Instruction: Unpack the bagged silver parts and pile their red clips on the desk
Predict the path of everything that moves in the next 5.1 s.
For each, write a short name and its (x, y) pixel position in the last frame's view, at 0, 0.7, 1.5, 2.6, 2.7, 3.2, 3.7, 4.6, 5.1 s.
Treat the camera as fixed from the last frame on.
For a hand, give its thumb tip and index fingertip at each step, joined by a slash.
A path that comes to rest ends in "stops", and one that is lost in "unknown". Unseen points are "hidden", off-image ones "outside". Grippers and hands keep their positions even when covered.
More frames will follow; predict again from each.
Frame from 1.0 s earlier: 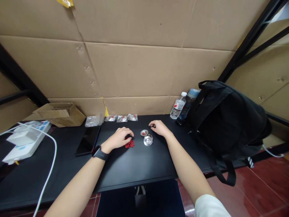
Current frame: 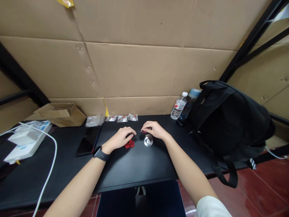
round silver metal disc: (144, 131) (140, 137) (139, 143) (148, 139) stops
small clear plastic bag: (133, 118) (133, 118) (133, 118) (133, 118) (133, 118) (133, 118) (133, 118) (126, 117) (137, 121)
small red clip: (144, 132) (138, 137) (135, 139) stops
left hand: (133, 135)/(136, 136) (136, 136)/(138, 137) (133, 137)/(132, 138) (132, 138)/(132, 139) (132, 138)/(132, 140) (133, 139)/(132, 142) (130, 139)/(131, 141) (126, 138)/(127, 138) (129, 131)/(132, 123)
right hand: (143, 130)/(141, 131) (138, 135)/(135, 136) (140, 141)/(138, 142) (150, 144)/(146, 136) (150, 144)/(146, 137) (150, 141)/(146, 136) (145, 138)/(144, 135) (130, 122)/(125, 117) (139, 115)/(141, 116)

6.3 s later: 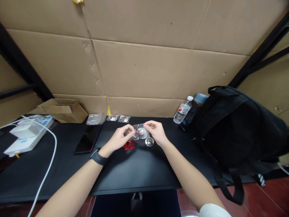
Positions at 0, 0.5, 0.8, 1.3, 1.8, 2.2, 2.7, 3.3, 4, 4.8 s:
small clear plastic bag: (140, 131) (140, 130) (141, 132) (141, 132) (142, 137) (140, 132) (141, 130) (143, 140) (142, 127) (133, 129)
round silver metal disc: (142, 133) (143, 131) (142, 132) (140, 131) (142, 136) (138, 133) (134, 131) (133, 136) stops
left hand: (135, 131)/(134, 133) (134, 130)/(133, 129) (137, 133)/(137, 132) (138, 134)/(138, 129) (138, 136)/(138, 137) (134, 132)/(134, 133) (131, 130)/(130, 132) (138, 143)/(141, 129) (130, 137)/(139, 126) (131, 128)/(132, 128)
right hand: (143, 127)/(144, 126) (146, 125)/(147, 124) (146, 125)/(146, 125) (142, 128)/(143, 128) (141, 130)/(142, 129) (143, 127)/(144, 126) (145, 126)/(146, 125) (138, 136)/(139, 135) (148, 122)/(149, 123) (143, 126)/(140, 128)

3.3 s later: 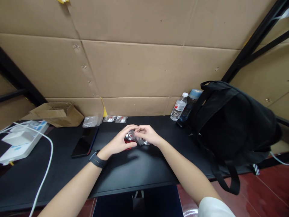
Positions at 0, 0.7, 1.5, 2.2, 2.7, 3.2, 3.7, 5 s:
small clear plastic bag: (139, 139) (138, 127) (128, 128) (124, 122) (94, 120) (90, 120) stops
left hand: (136, 142)/(138, 128) (127, 136)/(136, 125) (127, 127)/(128, 127) (126, 126)/(125, 123) (91, 119)/(90, 119) (113, 125)/(115, 121) (129, 136)/(131, 131) (131, 133)/(131, 133)
right hand: (135, 135)/(136, 134) (145, 121)/(145, 121) (140, 125)/(136, 127) (135, 132)/(136, 125) (135, 136)/(134, 129) (134, 137)/(133, 133) (135, 138)/(133, 134) (135, 137)/(131, 133)

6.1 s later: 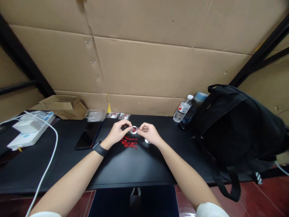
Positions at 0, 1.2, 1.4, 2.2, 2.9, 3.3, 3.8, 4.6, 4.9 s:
round silver metal disc: (134, 130) (139, 129) (140, 129) (138, 133) (135, 138) (145, 135) (146, 137) (149, 137) (148, 139)
small red clip: (134, 130) (137, 132) (136, 133) (134, 135) (128, 139) hidden hidden hidden hidden
left hand: (133, 127)/(131, 128) (137, 133)/(137, 132) (137, 134)/(138, 133) (135, 133)/(135, 134) (132, 128)/(131, 130) (132, 139)/(131, 140) (133, 137)/(134, 136) (132, 135)/(134, 131) (132, 134)/(132, 134)
right hand: (136, 132)/(141, 132) (137, 132)/(143, 129) (137, 133)/(142, 129) (136, 135)/(137, 133) (135, 141)/(138, 139) (142, 133)/(144, 129) (146, 135)/(144, 135) (151, 134)/(147, 135) (152, 137)/(147, 136)

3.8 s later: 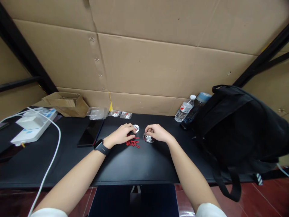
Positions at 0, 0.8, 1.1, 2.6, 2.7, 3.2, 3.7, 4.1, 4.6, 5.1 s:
round silver metal disc: (136, 128) (135, 129) (134, 129) (134, 130) (134, 130) (139, 130) (137, 129) (139, 131) (163, 125) (151, 136)
small red clip: (135, 129) (134, 129) (133, 130) (133, 132) (134, 132) (140, 133) (139, 130) (141, 132) (162, 125) (157, 126)
left hand: (135, 136)/(136, 135) (134, 133)/(136, 130) (133, 133)/(133, 132) (133, 134)/(133, 133) (133, 133)/(133, 133) (137, 127)/(138, 128) (137, 127)/(136, 126) (138, 126)/(135, 123) (132, 125)/(132, 125) (132, 126)/(133, 127)
right hand: (147, 134)/(146, 134) (152, 133)/(148, 133) (154, 136)/(149, 135) (153, 141)/(147, 136) (152, 140)/(147, 136) (137, 137)/(136, 125) (137, 132)/(136, 128) (139, 135)/(137, 127) (159, 130)/(159, 123) (152, 142)/(147, 135)

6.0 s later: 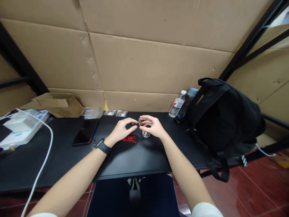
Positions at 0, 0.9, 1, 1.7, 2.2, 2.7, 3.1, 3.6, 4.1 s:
round silver metal disc: (142, 124) (146, 121) (150, 123) (147, 131) (147, 132) (149, 132) (151, 131) (146, 132) (146, 133)
small red clip: (140, 124) (133, 127) (132, 131) (132, 134) stops
left hand: (136, 126)/(137, 124) (129, 127)/(130, 127) (128, 130)/(129, 130) (129, 130)/(129, 132) (129, 130)/(128, 132) (129, 130)/(128, 132) (129, 131)/(129, 133) (129, 131)/(129, 133) (129, 127)/(129, 128)
right hand: (141, 129)/(140, 118) (146, 127)/(144, 119) (150, 128)/(147, 122) (147, 136)/(144, 132) (150, 135)/(146, 130) (153, 136)/(149, 131) (154, 137)/(151, 131) (149, 137)/(147, 131) (146, 137)/(145, 132)

